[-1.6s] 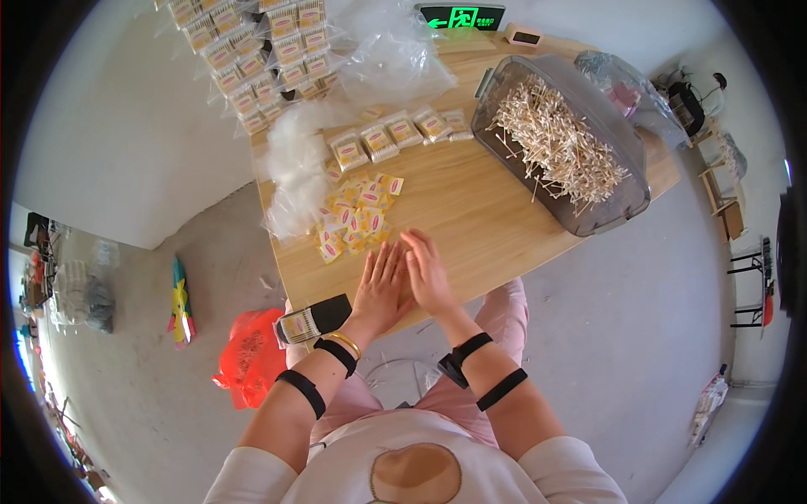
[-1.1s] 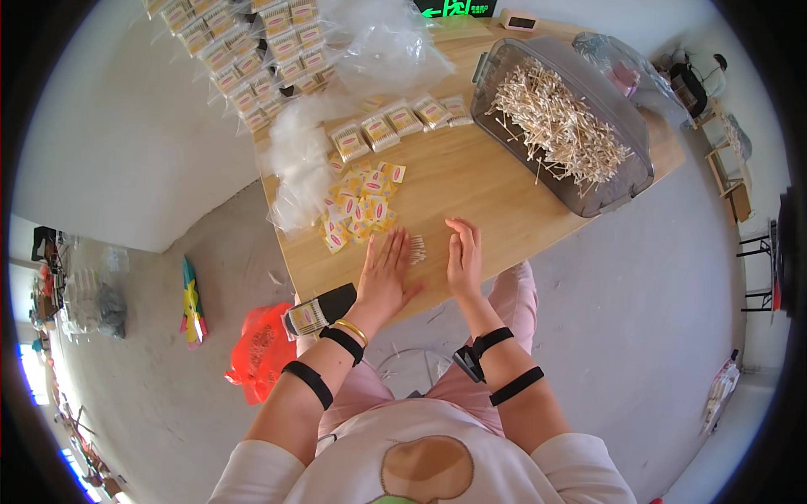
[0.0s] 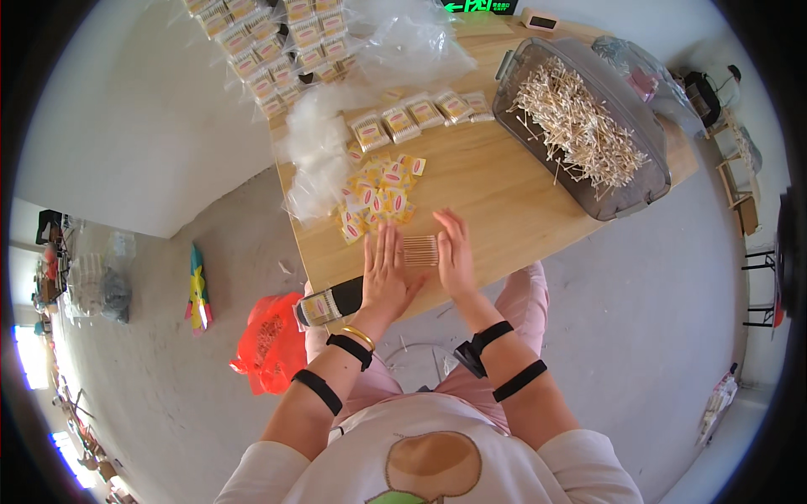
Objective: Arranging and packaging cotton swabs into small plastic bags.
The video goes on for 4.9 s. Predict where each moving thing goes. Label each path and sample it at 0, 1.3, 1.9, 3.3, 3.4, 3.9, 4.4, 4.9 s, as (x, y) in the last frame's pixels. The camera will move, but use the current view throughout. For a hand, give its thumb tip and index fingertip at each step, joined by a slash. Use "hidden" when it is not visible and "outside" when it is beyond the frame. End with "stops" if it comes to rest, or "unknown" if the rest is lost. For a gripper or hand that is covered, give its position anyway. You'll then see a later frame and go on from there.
bunch of wooden cotton swabs: (419, 251) (418, 252) (411, 253) (348, 293) (348, 294) (341, 297) (337, 298) hidden
left hand: (427, 273)/(398, 230) (413, 278)/(388, 234) (420, 272)/(390, 232) (305, 280)/(323, 285) (305, 280)/(323, 284) (294, 284)/(311, 301) (305, 282)/(317, 289) (399, 296)/(395, 268)
right hand: (443, 234)/(438, 213) (428, 274)/(442, 233) (413, 273)/(426, 232) (359, 308)/(352, 272) (357, 310)/(350, 274) (358, 311)/(360, 267) (342, 320)/(343, 273) (529, 221)/(544, 205)

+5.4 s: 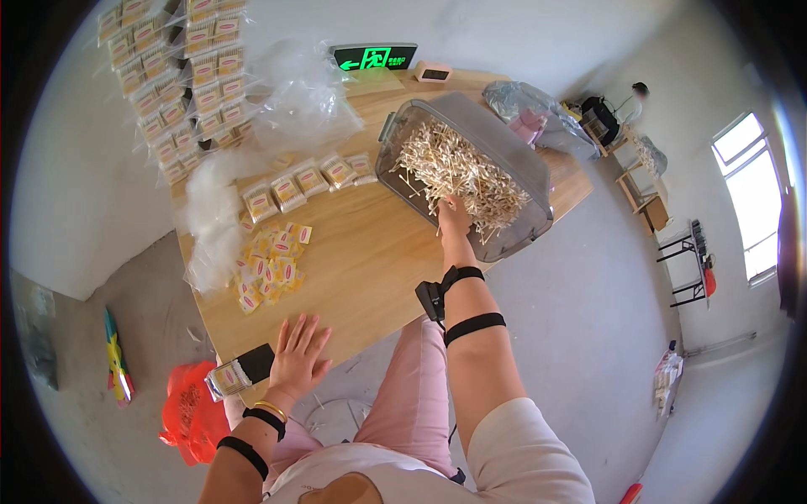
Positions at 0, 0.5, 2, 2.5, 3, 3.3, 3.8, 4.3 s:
bunch of wooden cotton swabs: hidden (386, 247) (352, 286) (354, 297) (352, 306) stops
left hand: (328, 362)/(329, 330) (330, 361)/(330, 329) (322, 326)/(320, 324) (352, 337)/(347, 303) (353, 336)/(342, 300) (350, 337)/(339, 299) (352, 316)/(343, 277) (350, 318)/(344, 284)
right hand: (437, 202)/(448, 198) (369, 255)/(368, 245) (368, 299)/(371, 292) (373, 279)/(375, 272) (359, 269)/(358, 261) (355, 262)/(358, 255) (419, 232)/(425, 217) (404, 257)/(409, 242)

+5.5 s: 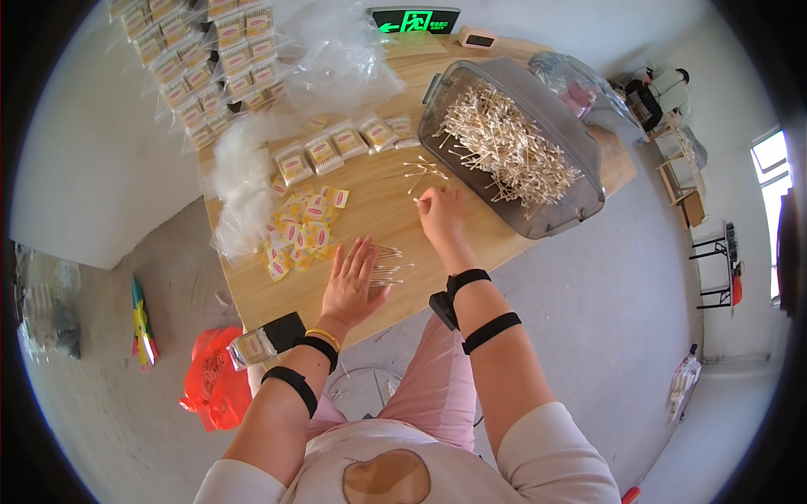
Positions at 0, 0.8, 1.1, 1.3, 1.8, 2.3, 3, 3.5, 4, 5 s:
bunch of wooden cotton swabs: (386, 267) (381, 268) (380, 269) (382, 272) (369, 272) (377, 270) (362, 275) (364, 277) (358, 278) (286, 327)
left hand: (385, 288)/(375, 247) (382, 288)/(373, 244) (385, 290)/(370, 246) (389, 298)/(373, 253) (370, 293)/(347, 245) (382, 293)/(367, 248) (374, 296)/(340, 256) (376, 305)/(352, 260) (371, 303)/(336, 263) (231, 327)/(239, 344)
right hand: (421, 203)/(425, 200) (378, 255)/(373, 237) (418, 246)/(413, 231) (419, 249)/(413, 234) (392, 249)/(387, 232) (419, 253)/(411, 236) (364, 293)/(380, 252) (361, 290)/(376, 251) (357, 296)/(375, 252) (295, 341)/(293, 300)

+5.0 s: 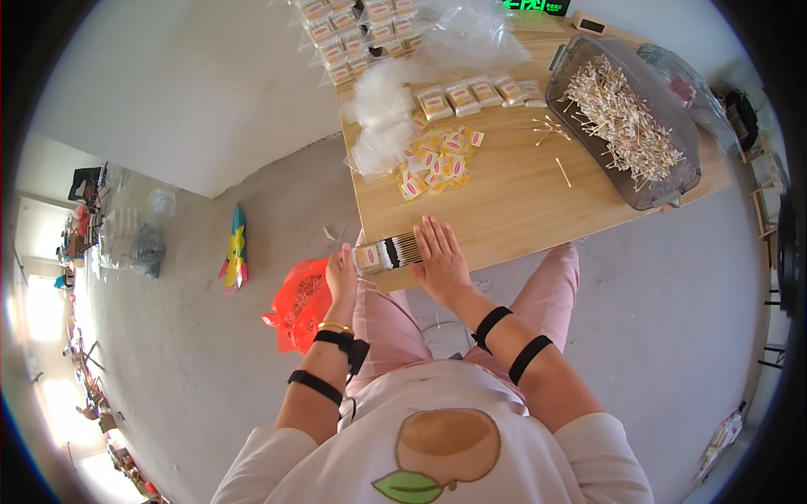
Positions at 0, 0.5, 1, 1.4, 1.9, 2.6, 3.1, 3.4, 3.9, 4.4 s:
small bunch of wooden cotton swabs: hidden hidden hidden hidden hidden (543, 145) (526, 176) (515, 196) (515, 192) (507, 203)
left hand: (347, 244)/(349, 264) (351, 240)/(366, 247) (349, 239)/(363, 248) (351, 239)/(359, 253) (321, 246)/(323, 249) (481, 246)/(480, 221) (505, 221)/(506, 187) stops
right hand: (410, 265)/(419, 226) (414, 265)/(415, 228) (388, 274)/(402, 230) (392, 277)/(405, 230) (473, 220)/(485, 203) (542, 152)/(545, 147) (513, 186)/(516, 179) (544, 150)/(555, 140) (545, 135)/(549, 131) (562, 173)/(568, 159)

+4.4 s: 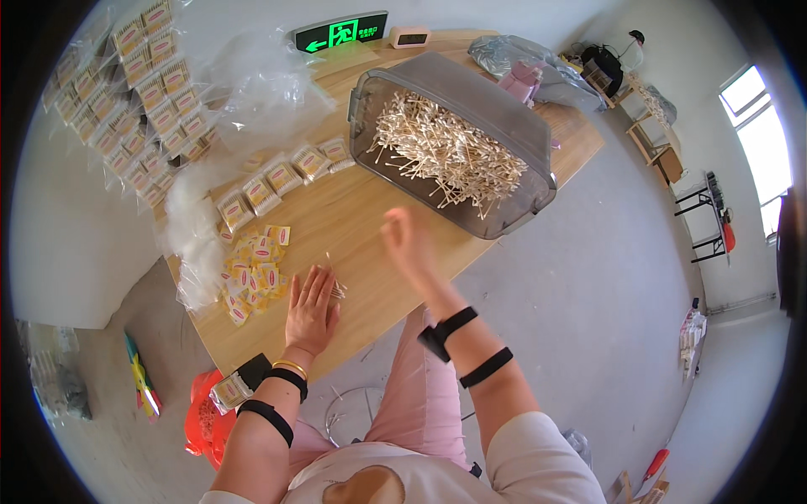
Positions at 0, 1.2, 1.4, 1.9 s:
small bunch of wooden cotton swabs: (335, 289) (341, 294) (341, 292) (355, 281)
left hand: (335, 308)/(331, 274) (335, 307)/(330, 277) (340, 306)/(332, 273) (361, 294)/(350, 263)
right hand: (387, 231)/(389, 214) (420, 187)/(418, 184) (349, 221)/(348, 222) (204, 421)/(186, 398)

